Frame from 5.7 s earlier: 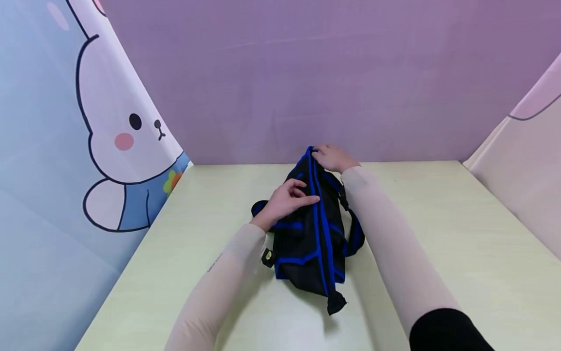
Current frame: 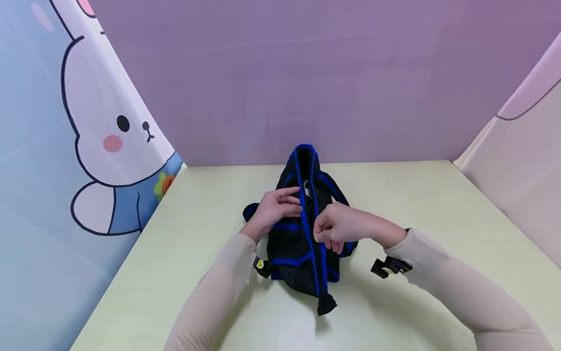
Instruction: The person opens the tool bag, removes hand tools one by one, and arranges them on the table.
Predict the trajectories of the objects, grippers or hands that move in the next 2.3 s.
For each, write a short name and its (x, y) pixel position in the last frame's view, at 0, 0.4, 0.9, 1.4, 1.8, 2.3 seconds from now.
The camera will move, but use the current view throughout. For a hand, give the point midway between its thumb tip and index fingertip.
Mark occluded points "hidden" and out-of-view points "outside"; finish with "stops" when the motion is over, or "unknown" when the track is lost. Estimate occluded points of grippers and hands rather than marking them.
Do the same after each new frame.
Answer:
right hand: (317, 243) (321, 257) (324, 278) (323, 295) (316, 268) (315, 206)

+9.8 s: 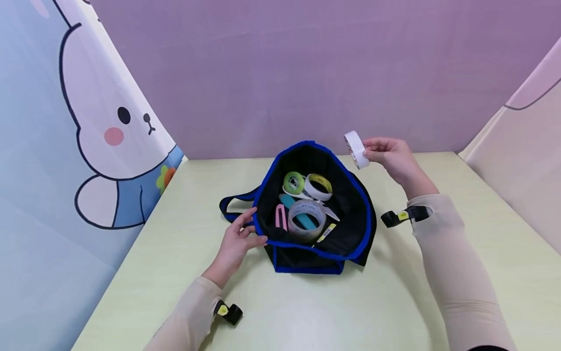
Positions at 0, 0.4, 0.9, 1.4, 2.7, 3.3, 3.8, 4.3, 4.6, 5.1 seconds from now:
white tape roll with red-printed core: (356, 150) (378, 155) (386, 170) (384, 184) (386, 190) stops
right hand: (362, 149) (378, 152) (385, 167) (379, 181) (377, 169) (345, 166) (316, 194) (313, 207) (315, 208) (318, 206)

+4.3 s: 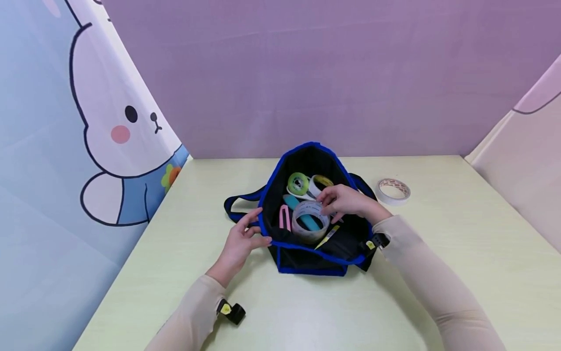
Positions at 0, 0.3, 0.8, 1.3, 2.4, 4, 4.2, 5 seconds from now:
wide clear tape roll: (310, 220) (311, 220) (314, 221) (322, 206) (358, 181) hidden (436, 180) (430, 191)
right hand: (317, 208) (319, 209) (322, 207) (332, 193) (373, 168) unknown

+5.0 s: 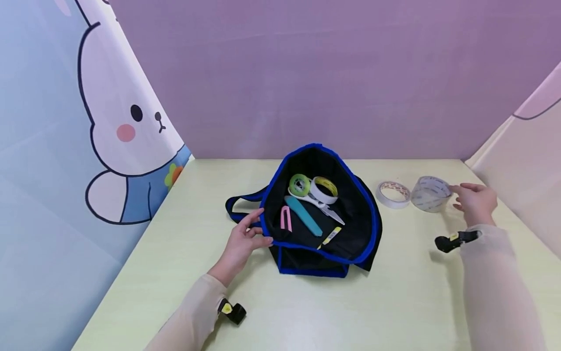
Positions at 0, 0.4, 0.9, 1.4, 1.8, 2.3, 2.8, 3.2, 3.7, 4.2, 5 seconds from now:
white tape roll with yellow core: (323, 190) (323, 190) (323, 190) (323, 190) (323, 189) (322, 190) (322, 194) (321, 191) (319, 186) (327, 172) (383, 157)
right hand: (451, 185) (422, 158) (358, 151) (317, 174) (318, 184) (317, 191) (317, 195) (319, 189) (318, 184) (328, 171) (385, 155)

